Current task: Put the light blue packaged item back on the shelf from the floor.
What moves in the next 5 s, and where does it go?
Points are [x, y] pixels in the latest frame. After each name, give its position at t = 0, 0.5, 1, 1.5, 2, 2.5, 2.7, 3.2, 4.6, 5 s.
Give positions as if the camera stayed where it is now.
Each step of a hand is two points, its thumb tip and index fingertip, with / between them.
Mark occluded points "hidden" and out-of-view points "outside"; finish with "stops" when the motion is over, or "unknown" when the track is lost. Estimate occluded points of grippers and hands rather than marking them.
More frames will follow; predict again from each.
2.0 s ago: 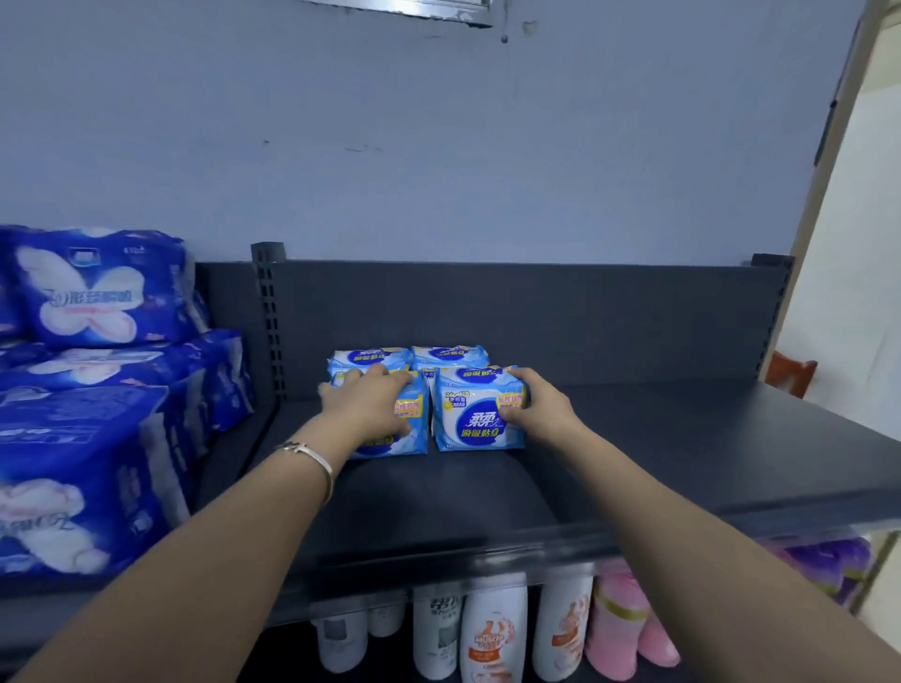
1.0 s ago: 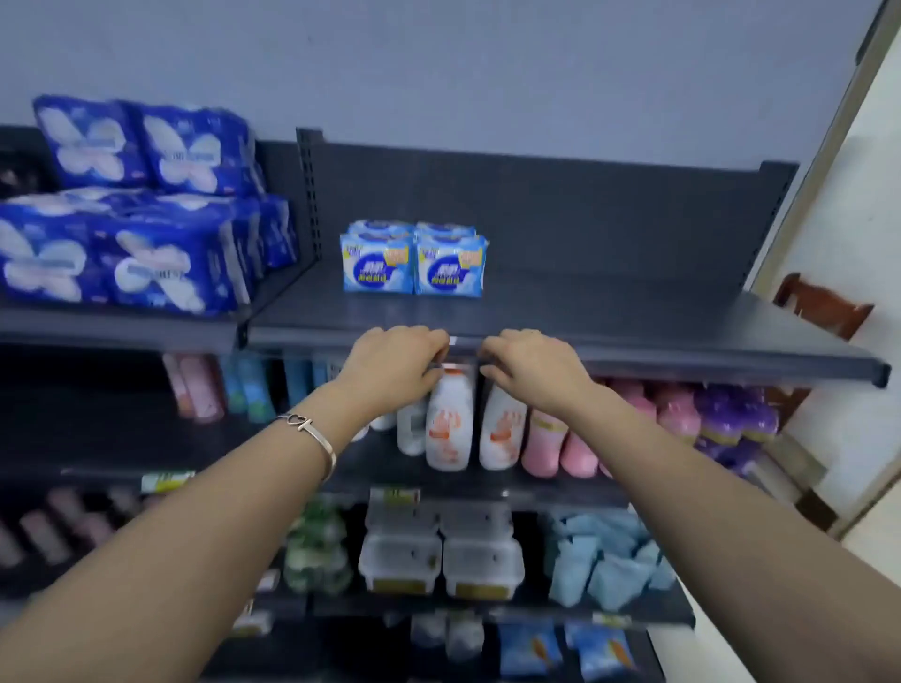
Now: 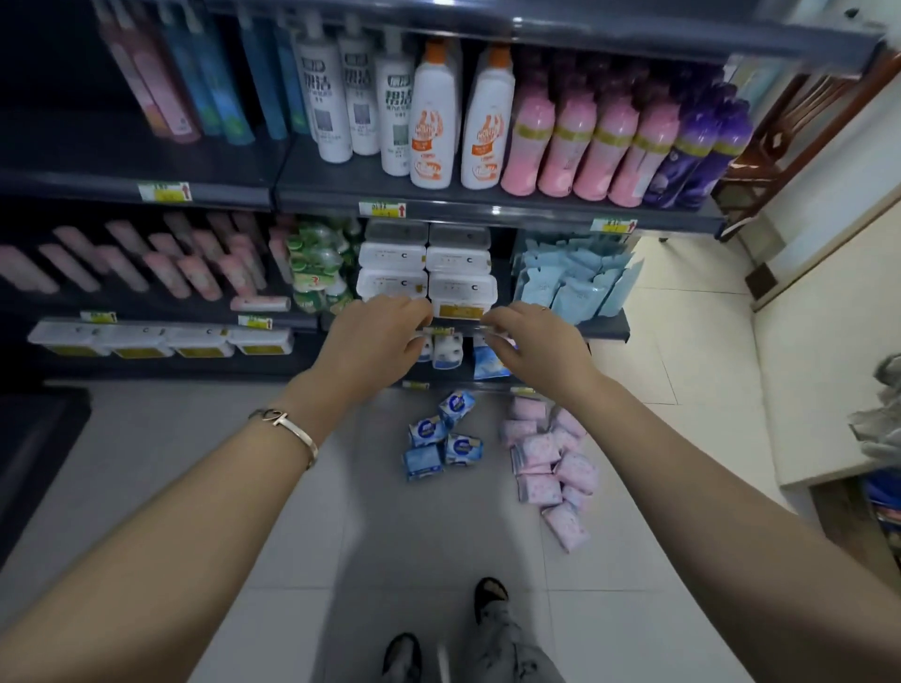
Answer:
light blue pad pack: [422, 460] [422, 460] [422, 460] [425, 460] [432, 451] [433, 352] [426, 299] [383, 92] outside outside
light blue pad pack: [463, 449] [463, 449] [463, 449] [456, 449] [456, 440] [471, 346] [476, 293] [491, 72] outside outside
left hand: [423, 324]/[423, 316] [490, 356]/[487, 349] [449, 450]/[450, 434] [433, 475]/[430, 443] [439, 462]/[429, 431] [443, 365]/[431, 322] [441, 318]/[425, 265] [429, 25]/outside outside outside
right hand: [488, 328]/[481, 312] [537, 346]/[527, 336] [485, 436]/[481, 429] [455, 467]/[452, 435] [454, 453]/[457, 421] [463, 363]/[476, 322] [464, 316]/[479, 265] [466, 94]/outside outside outside

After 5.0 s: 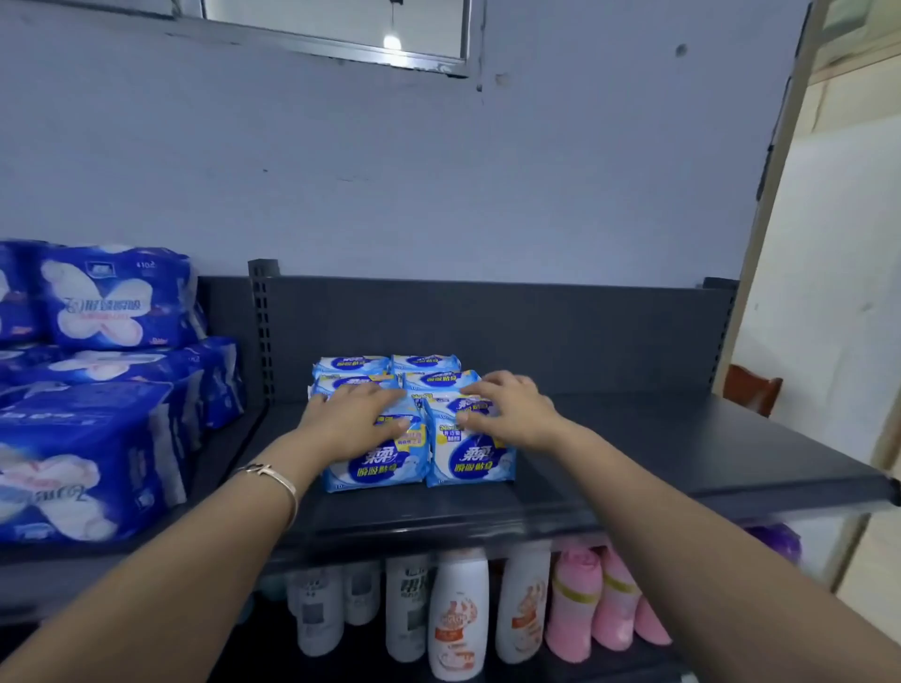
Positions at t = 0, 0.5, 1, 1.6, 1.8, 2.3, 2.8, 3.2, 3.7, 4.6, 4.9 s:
left hand: [409, 420]/[404, 385] [447, 462]/[441, 460] [581, 673]/[567, 667] outside outside outside outside outside outside outside outside
right hand: [457, 413]/[459, 388] [528, 452]/[533, 444] [672, 628]/[653, 599] outside outside outside outside outside outside outside outside

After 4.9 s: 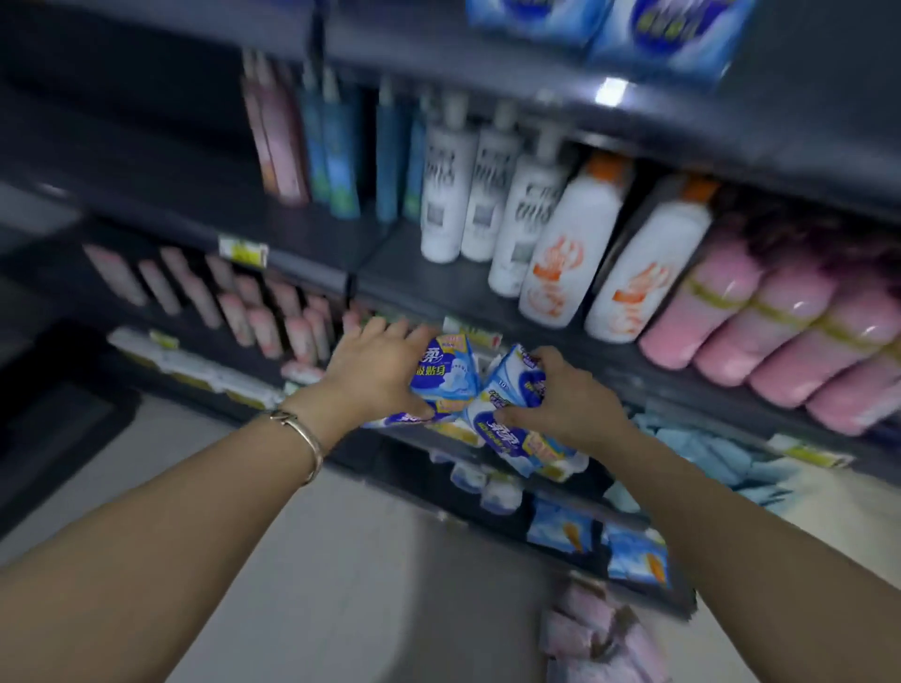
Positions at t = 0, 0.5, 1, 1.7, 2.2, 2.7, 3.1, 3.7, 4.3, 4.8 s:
light blue pad pack: [436, 375] [436, 56] outside outside outside outside outside outside stops
light blue pad pack: [518, 413] [651, 129] outside outside outside outside outside outside outside hidden
left hand: [435, 411]/[435, 328] [475, 83]/[460, 23] outside outside outside outside outside outside outside outside
right hand: [490, 414]/[527, 357] [635, 92]/[671, 16] outside outside outside outside outside outside outside outside

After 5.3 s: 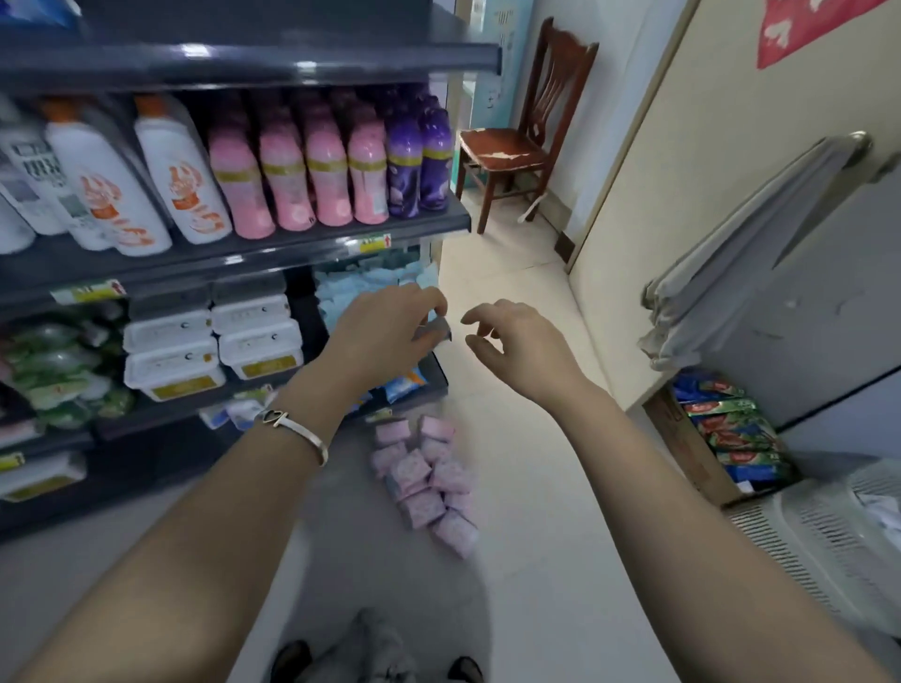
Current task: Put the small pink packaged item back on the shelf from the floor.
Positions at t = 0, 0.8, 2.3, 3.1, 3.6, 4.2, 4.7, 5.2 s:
small pink pad pack: [410, 469] [410, 469] [415, 466] [414, 385] [398, 97] outside outside outside
small pink pad pack: [450, 476] [450, 476] [438, 477] [453, 392] [466, 121] outside outside outside
left hand: [443, 318]/[443, 305] [488, 348]/[487, 335] [422, 480]/[413, 449] [421, 403]/[402, 360] [404, 156]/[372, 60] outside outside outside
right hand: [473, 337]/[465, 321] [525, 351]/[514, 341] [445, 495]/[434, 460] [451, 408]/[453, 366] [442, 149]/[470, 91] outside outside outside

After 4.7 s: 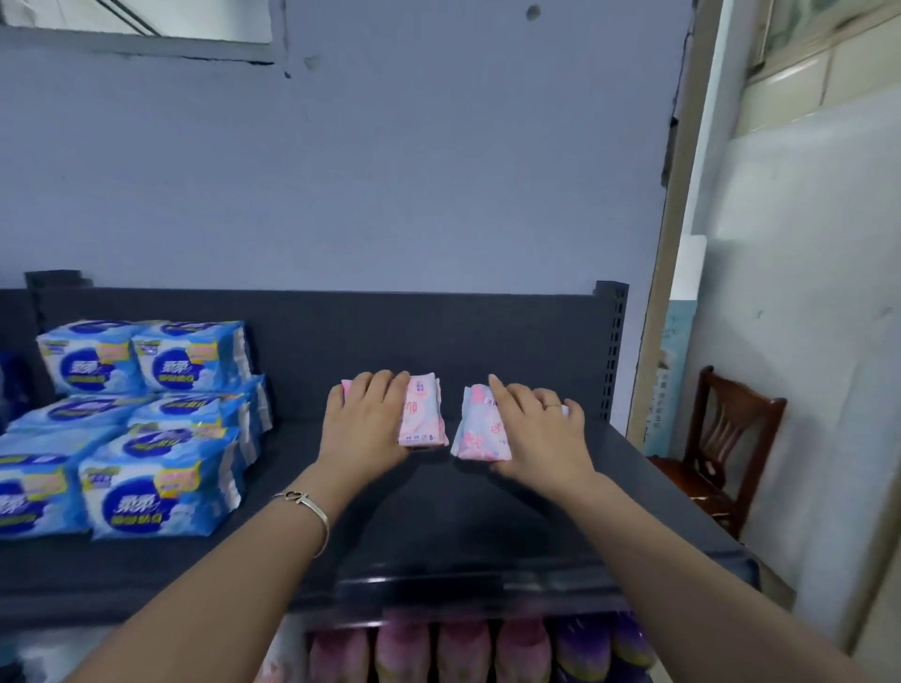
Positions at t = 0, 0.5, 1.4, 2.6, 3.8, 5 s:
small pink pad pack: [411, 411] [381, 452] [378, 450] [405, 403] [401, 421] [401, 421]
small pink pad pack: [489, 424] [456, 428] [466, 442] [456, 404] [485, 424] [485, 424]
left hand: [413, 459]/[392, 392] [399, 451]/[388, 393] [389, 458]/[388, 417] [396, 406]/[402, 378] outside outside
right hand: [485, 457]/[494, 372] [436, 452]/[448, 388] [485, 443]/[465, 400] [478, 413]/[467, 379] outside outside

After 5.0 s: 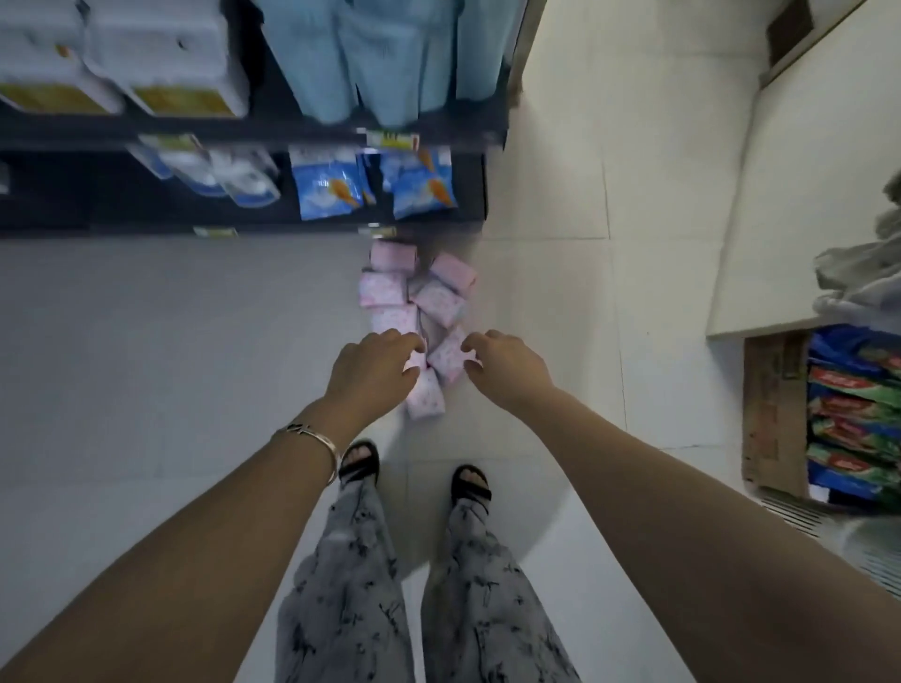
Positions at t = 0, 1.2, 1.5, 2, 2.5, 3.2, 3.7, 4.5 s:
small pink pad pack: [425, 394] [431, 391] [432, 395] [444, 403] [392, 344] hidden hidden hidden
small pink pad pack: [450, 355] [445, 361] [453, 364] [455, 364] [443, 313] hidden hidden hidden
left hand: [413, 358]/[420, 344] [436, 392]/[414, 373] [413, 400]/[413, 374] [424, 410]/[438, 393] [390, 365]/[389, 317] unknown
right hand: [471, 357]/[465, 344] [454, 370]/[441, 341] [454, 377]/[463, 348] [450, 380]/[465, 354] [435, 333]/[465, 290] unknown

